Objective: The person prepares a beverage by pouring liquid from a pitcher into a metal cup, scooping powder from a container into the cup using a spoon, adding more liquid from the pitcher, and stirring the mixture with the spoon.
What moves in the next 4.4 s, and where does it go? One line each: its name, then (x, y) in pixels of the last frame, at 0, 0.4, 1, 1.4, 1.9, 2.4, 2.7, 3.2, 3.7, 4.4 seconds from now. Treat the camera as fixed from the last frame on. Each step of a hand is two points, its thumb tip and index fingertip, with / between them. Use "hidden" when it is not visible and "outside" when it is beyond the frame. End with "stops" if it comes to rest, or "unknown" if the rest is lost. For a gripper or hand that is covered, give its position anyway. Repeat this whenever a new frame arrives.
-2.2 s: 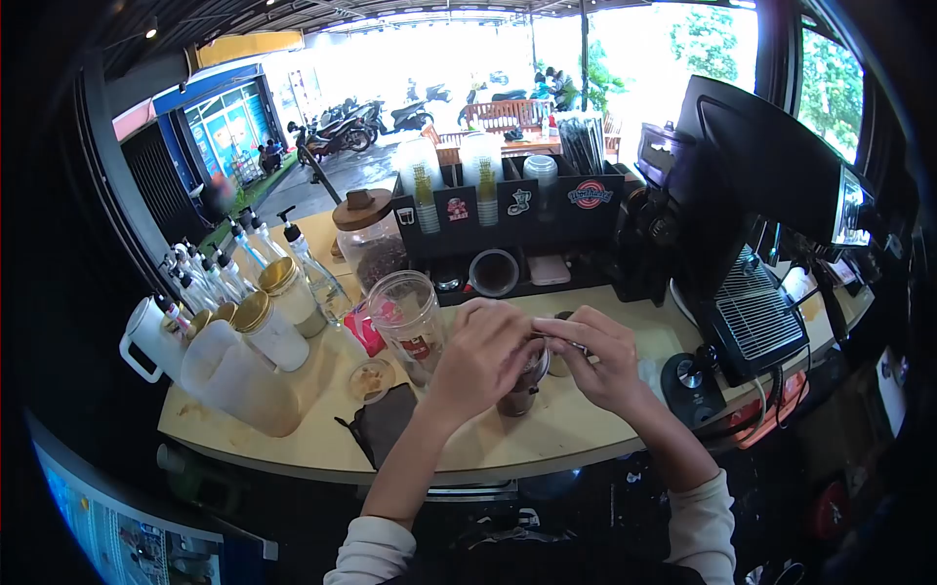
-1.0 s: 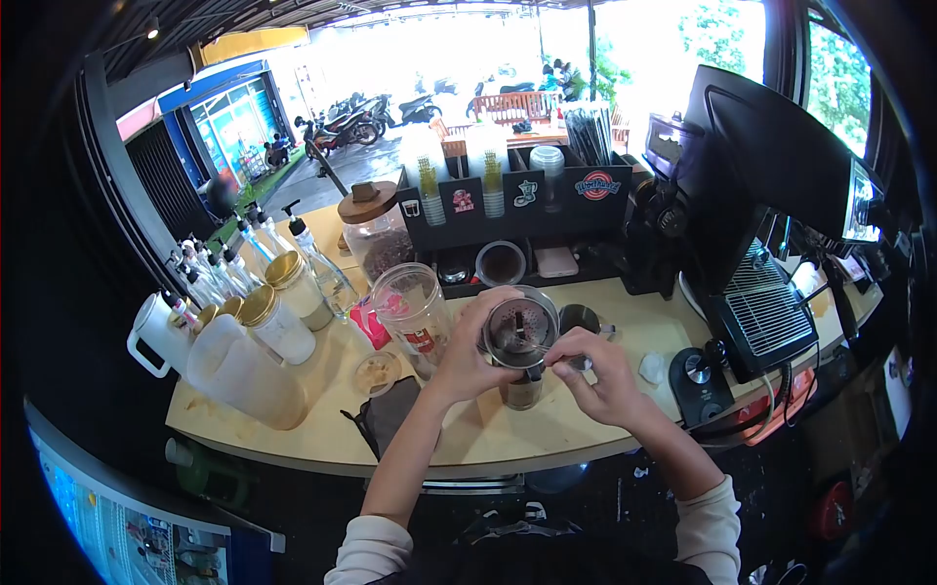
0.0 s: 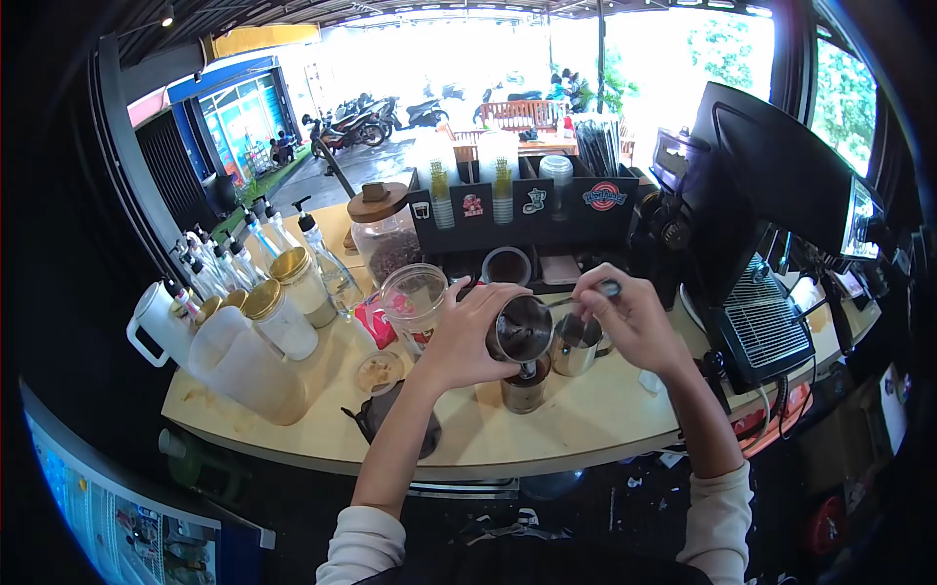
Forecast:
metal teaspoon: (564, 301) (569, 324) (566, 331) (620, 314) (630, 346) (614, 377) stops
small steel pitcher: (575, 344) (575, 344) (575, 344) (575, 344) (575, 344) (575, 344) (581, 341) (600, 310) (586, 297) (577, 295)
left hand: (517, 367)/(526, 295) (523, 367)/(529, 297) (522, 365)/(528, 295) (522, 360)/(513, 292) (526, 353)/(506, 292) (532, 358)/(504, 301) (526, 366)/(499, 303) (526, 365)/(509, 303) stops
right hand: (581, 298)/(577, 297) (557, 336)/(562, 323) (560, 338)/(566, 329) (621, 316)/(616, 313) (636, 362)/(639, 361) (621, 356)/(623, 351) (605, 340)/(601, 348) (624, 293)/(630, 304) (602, 277)/(623, 283) (591, 273)/(612, 278)

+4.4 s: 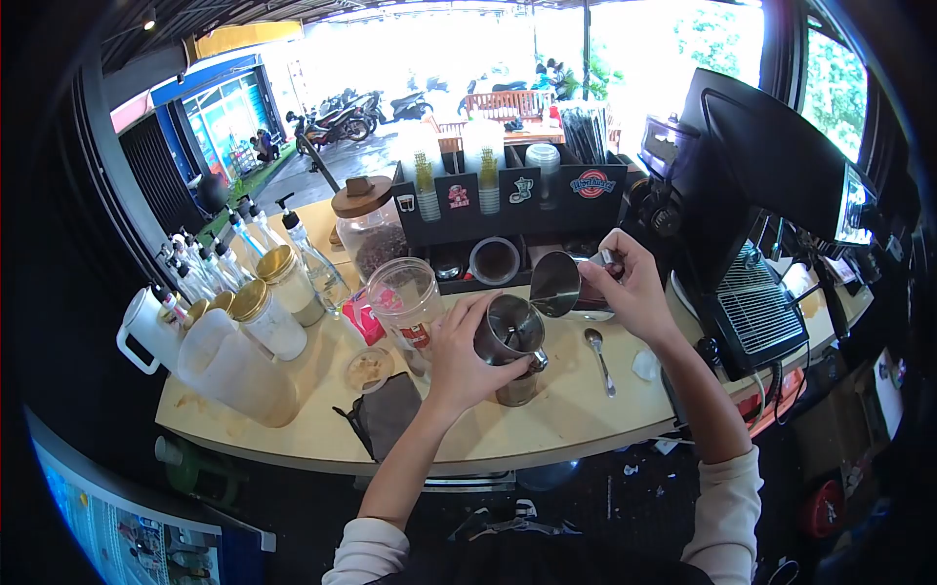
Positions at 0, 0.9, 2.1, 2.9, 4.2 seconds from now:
steel drip filter cup: (509, 332) (516, 334) (506, 327) (514, 338) (482, 349)
small steel pitcher: (571, 287) (548, 274) (582, 323) (565, 336) (561, 330)
clear plastic powder jar with red label: (408, 314) (408, 314) (408, 314) (408, 314) (429, 334)
left hand: (522, 358)/(501, 296) (536, 360)/(501, 299) (522, 353)/(492, 293) (526, 363)/(492, 304) (440, 372)/(398, 320)
right hand: (581, 262)/(603, 267) (552, 254)/(577, 252) (602, 298)/(614, 306) (590, 317)/(596, 325) (440, 342)/(432, 338)

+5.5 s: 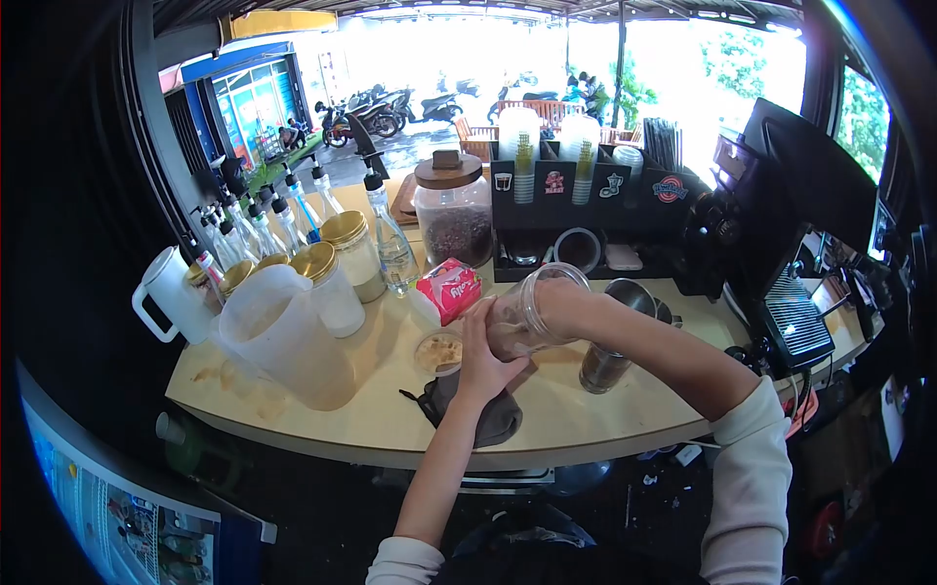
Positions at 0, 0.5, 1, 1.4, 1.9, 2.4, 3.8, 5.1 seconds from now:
clear plastic powder jar with red label: (533, 313) (533, 312) (529, 309) (527, 307) (526, 307) (521, 302) (495, 297) (499, 298)
white plastic spoon: hidden hidden hidden hidden (519, 323) (553, 275) (670, 289) (653, 307)
right hand: (522, 339)/(515, 318) (526, 341)/(507, 325) (534, 332)/(508, 312) (537, 325)/(529, 318) (547, 312)/(533, 310) (577, 279)/(563, 268) (692, 307)/(688, 287) (677, 329)/(668, 306)

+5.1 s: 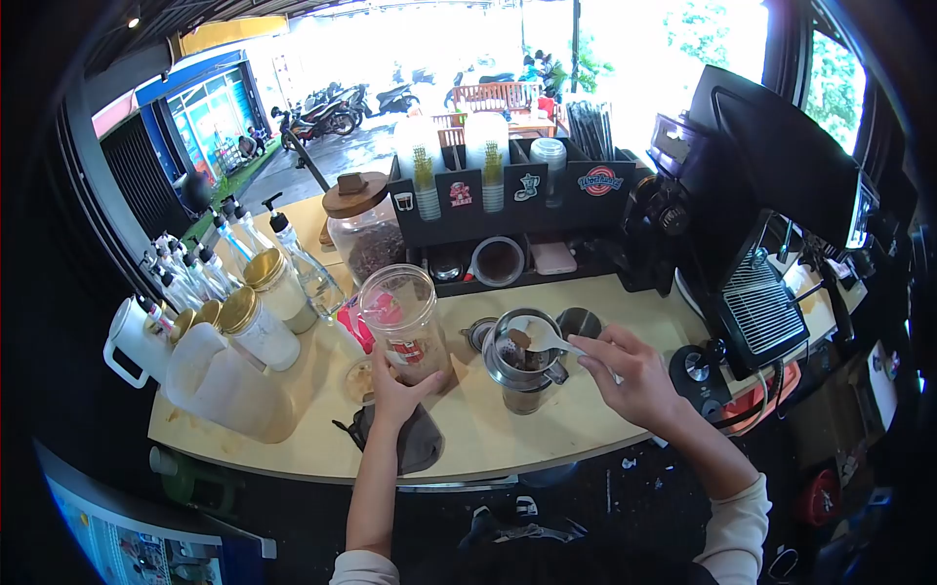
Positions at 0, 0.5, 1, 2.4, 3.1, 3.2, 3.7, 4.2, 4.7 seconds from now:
white plastic spoon: (553, 341) (556, 337) (564, 326) (426, 314) hidden hidden hidden hidden hidden
left hand: (438, 374)/(394, 335) (440, 376)/(393, 335) (438, 375)/(391, 335) (441, 380)/(396, 338) (455, 358)/(401, 325) (456, 355)/(399, 324) (473, 373)/(413, 343) (544, 381)/(505, 323) (545, 386)/(509, 331)
right hand: (584, 363)/(572, 339) (585, 360)/(574, 337) (597, 357)/(585, 330) (490, 330)/(471, 315) (616, 320)/(615, 308) (617, 322)/(613, 321) (607, 332)/(603, 339) (608, 338)/(603, 344) (606, 340)/(607, 349)

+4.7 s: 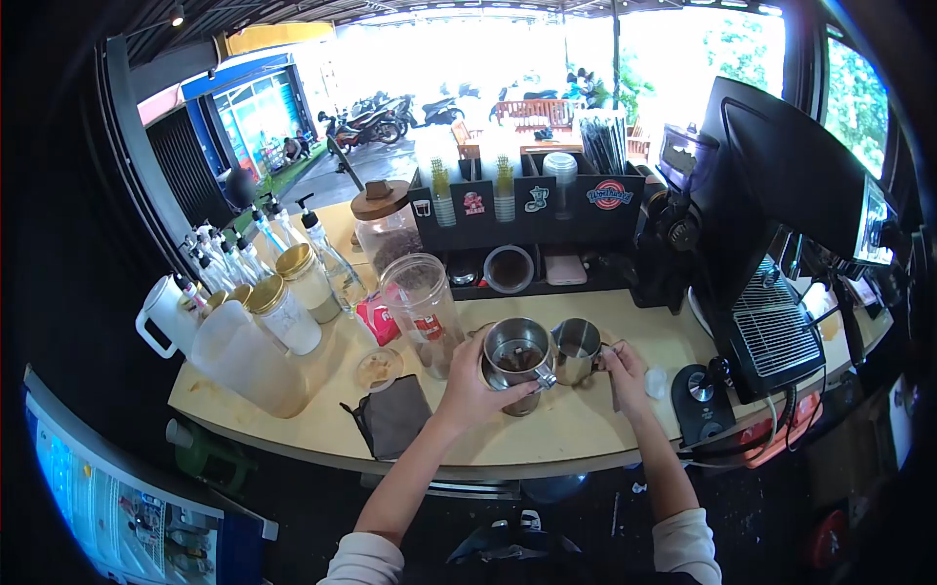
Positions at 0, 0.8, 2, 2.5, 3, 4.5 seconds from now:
small steel pitcher: (575, 351) (583, 325) (550, 305) (539, 304) (547, 301) (533, 281)
right hand: (605, 350)/(606, 360) (629, 305)/(642, 315) (573, 282)/(596, 283) (574, 282)/(598, 281) (586, 283)/(607, 278) (581, 260)/(601, 263)

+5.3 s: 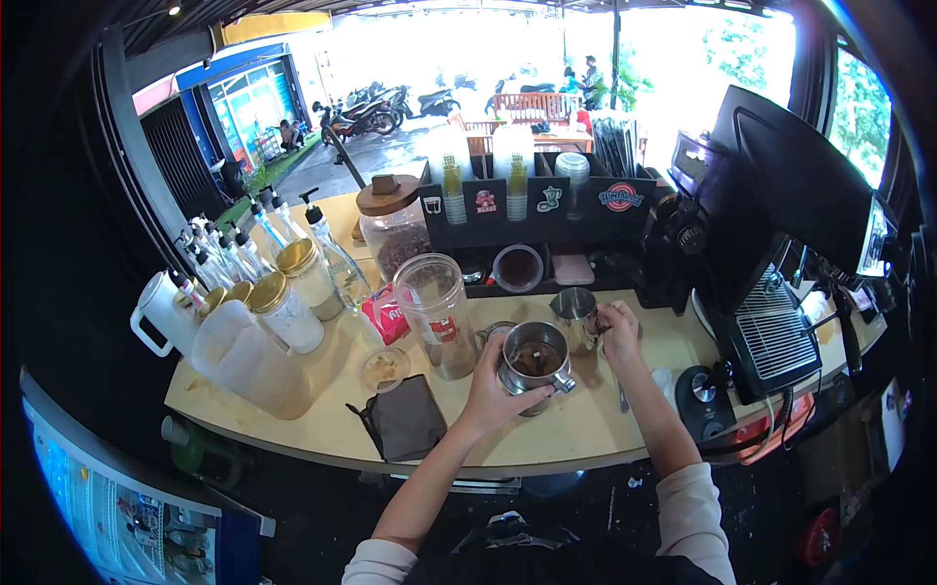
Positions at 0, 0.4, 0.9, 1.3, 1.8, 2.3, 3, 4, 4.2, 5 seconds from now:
steel drip filter cup: (534, 358) (533, 359) (534, 358) (535, 358) (533, 358) (534, 357) (531, 344) stops
metal teaspoon: (622, 395) (622, 395) (628, 368) (637, 347) (497, 387) (537, 362) (592, 360) (616, 438) (612, 444) (610, 505)
left hand: (551, 391)/(526, 337) (551, 392)/(525, 337) (549, 391)/(524, 337) (550, 391)/(525, 339) (551, 392)/(523, 335) (551, 390)/(524, 334) (539, 381)/(527, 314) (538, 376)/(529, 306) (535, 376)/(529, 306) (546, 372)/(514, 307)
right hand: (599, 304)/(610, 312) (603, 321)/(611, 319) (624, 384)/(626, 379) (650, 349)/(651, 344) (552, 343)/(555, 333) (555, 350)/(551, 342) (565, 355)/(561, 345) (578, 352)/(566, 348) (578, 356)/(566, 354) (578, 346)/(567, 353)

